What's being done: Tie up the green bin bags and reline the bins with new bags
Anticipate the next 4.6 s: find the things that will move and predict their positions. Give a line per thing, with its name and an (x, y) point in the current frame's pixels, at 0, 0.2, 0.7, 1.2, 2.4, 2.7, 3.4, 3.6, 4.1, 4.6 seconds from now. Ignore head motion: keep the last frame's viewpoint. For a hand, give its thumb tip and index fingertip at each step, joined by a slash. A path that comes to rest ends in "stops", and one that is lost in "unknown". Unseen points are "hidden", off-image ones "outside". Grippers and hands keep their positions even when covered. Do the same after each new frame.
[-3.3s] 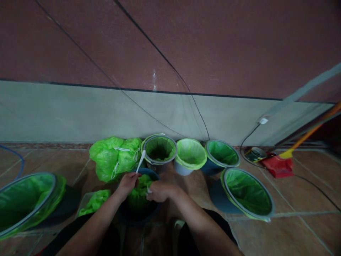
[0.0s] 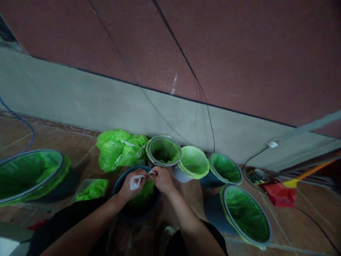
left hand: (146, 177)/(146, 182) (146, 177)/(146, 182) (142, 178)/(142, 181) (145, 170)/(141, 178) (149, 173)/(147, 174) stops
right hand: (151, 177)/(150, 177) (154, 173)/(150, 171) (158, 179)/(156, 183) unknown

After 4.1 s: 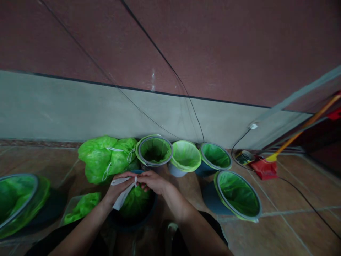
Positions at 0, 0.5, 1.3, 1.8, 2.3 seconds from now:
left hand: (138, 179)/(137, 178) (138, 180)/(137, 179) (135, 180)/(135, 181) (127, 193)/(128, 189) unknown
right hand: (134, 181)/(136, 185) (139, 180)/(139, 181) (135, 182)/(136, 186) (145, 191)/(142, 191) (136, 199)/(132, 176)

